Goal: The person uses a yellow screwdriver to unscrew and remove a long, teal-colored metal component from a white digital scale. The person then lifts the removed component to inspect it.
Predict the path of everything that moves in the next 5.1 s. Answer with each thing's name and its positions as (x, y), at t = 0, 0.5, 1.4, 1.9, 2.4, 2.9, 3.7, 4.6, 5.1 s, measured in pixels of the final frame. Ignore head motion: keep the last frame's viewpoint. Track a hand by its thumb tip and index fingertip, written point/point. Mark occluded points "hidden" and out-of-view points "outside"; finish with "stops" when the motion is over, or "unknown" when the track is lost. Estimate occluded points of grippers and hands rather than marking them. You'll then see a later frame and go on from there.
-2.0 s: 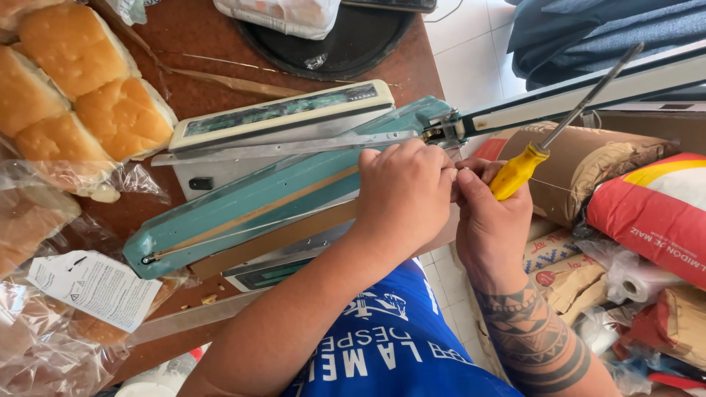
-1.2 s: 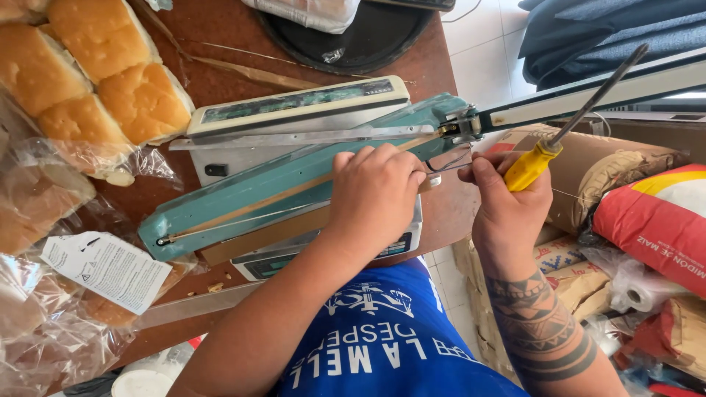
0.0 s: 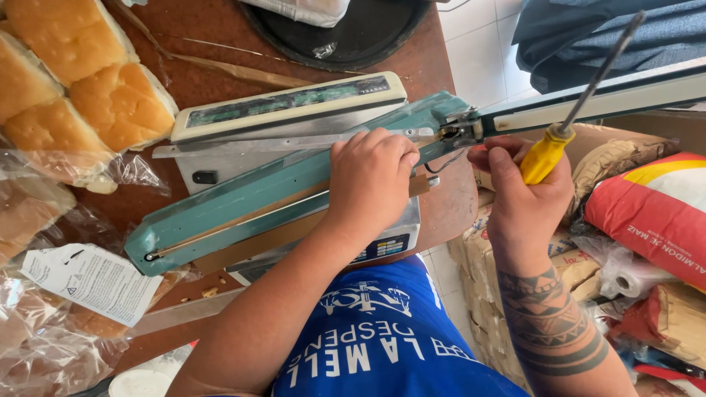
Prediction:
yellow-handled screwdriver: (560, 133) (554, 146) (538, 161) (653, 147) (637, 143) (633, 150) stops
left hand: (414, 158)/(412, 154) (416, 156)/(409, 153) (408, 144)/(410, 162) (418, 142)/(411, 158) (416, 144)/(415, 153) (408, 150)/(413, 160) (413, 140)/(421, 152) (414, 141)/(418, 155) (423, 139)/(423, 150)
right hand: (491, 150)/(508, 152) (491, 162)/(512, 175) (490, 174)/(493, 182) (577, 143)/(606, 142) (562, 145)/(576, 151) (556, 152)/(568, 154) (558, 156)/(569, 158) (556, 161)/(568, 167) (557, 162)/(568, 170)

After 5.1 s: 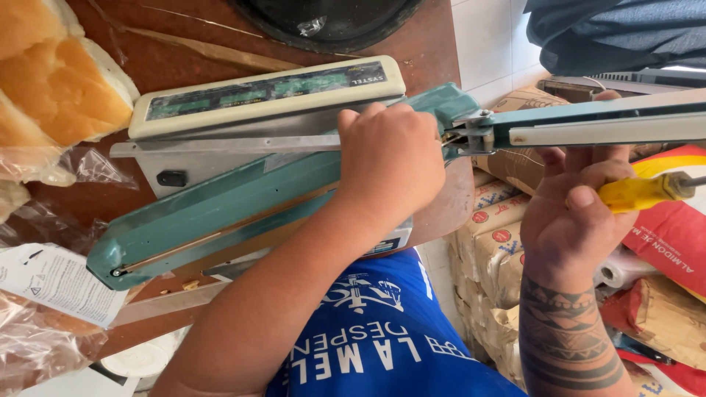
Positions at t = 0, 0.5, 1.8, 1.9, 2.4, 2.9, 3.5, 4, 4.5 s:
yellow-handled screwdriver: (662, 189) (673, 190) (639, 187) (640, 188) (671, 172) (677, 167) (678, 159) (689, 191) (479, 202)
left hand: (422, 145)/(421, 157) (412, 144)/(418, 148) (446, 133)/(461, 117) (452, 130)/(463, 115) (437, 145)/(446, 150) (435, 151)/(443, 156) (438, 141)/(437, 155) (388, 168)/(392, 167) (174, 344)/(190, 308)
right hand: (575, 191)/(584, 197) (580, 193)/(582, 198) (579, 190)/(587, 179) (579, 193)/(586, 182) (581, 192)/(592, 177) (590, 191)/(603, 154) (600, 187)/(632, 99) (616, 186)/(614, 183) (470, 215)/(475, 213)

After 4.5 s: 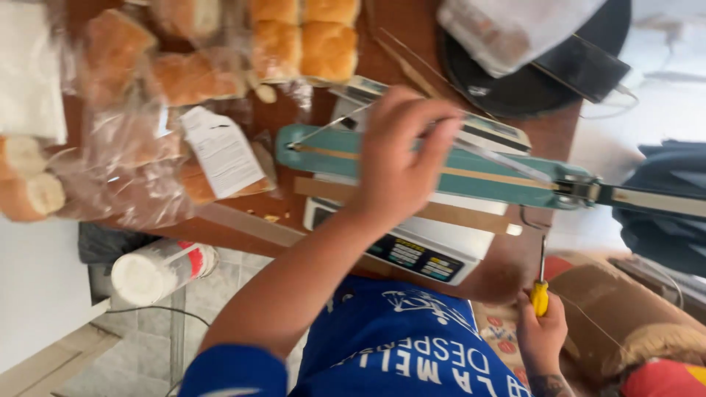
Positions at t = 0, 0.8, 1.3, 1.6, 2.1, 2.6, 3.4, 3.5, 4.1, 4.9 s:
yellow-handled screwdriver: (541, 287) (502, 310) (482, 288) (482, 283) (489, 282) stops
long teal impulse sealer with hinged arm: (447, 171) (447, 171) (423, 186) (426, 184) (421, 184) (427, 181) (413, 195) (410, 202) (389, 207) (387, 225)
left hand: (456, 120)/(463, 116) (310, 228)/(320, 215) (269, 170)/(269, 155) (303, 190)/(274, 138) (267, 146)/(280, 126) (272, 137)/(289, 125) (264, 145)/(282, 140) (259, 150)/(278, 145) (236, 158)/(259, 151) (233, 166)/(259, 161)
right hand: (525, 298)/(529, 300) (489, 313)/(491, 331) (469, 300)/(481, 309) (460, 295)/(482, 304) (571, 285)/(557, 273) (658, 251)/(606, 176) (640, 268)/(561, 210) (644, 282)/(564, 218) (619, 286)/(545, 220) (634, 303)/(554, 248)

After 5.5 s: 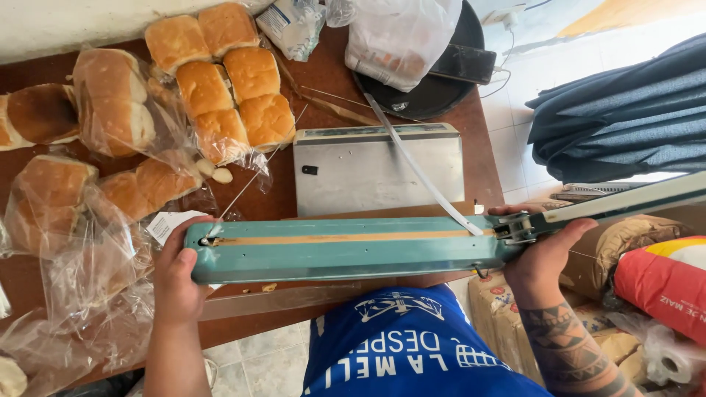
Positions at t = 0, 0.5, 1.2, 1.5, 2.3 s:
long teal impulse sealer with hinged arm: (359, 247) (354, 256) (368, 255) (366, 258) (359, 222)
left hand: (193, 252)/(208, 222) (195, 251)/(203, 221) (233, 229)/(231, 216) (228, 226)/(227, 216) (191, 188)/(203, 203)
right hand: (593, 224)/(513, 214) (580, 215)/(507, 219) (560, 215)/(511, 217) (555, 206)/(520, 221) (510, 164)/(496, 195)

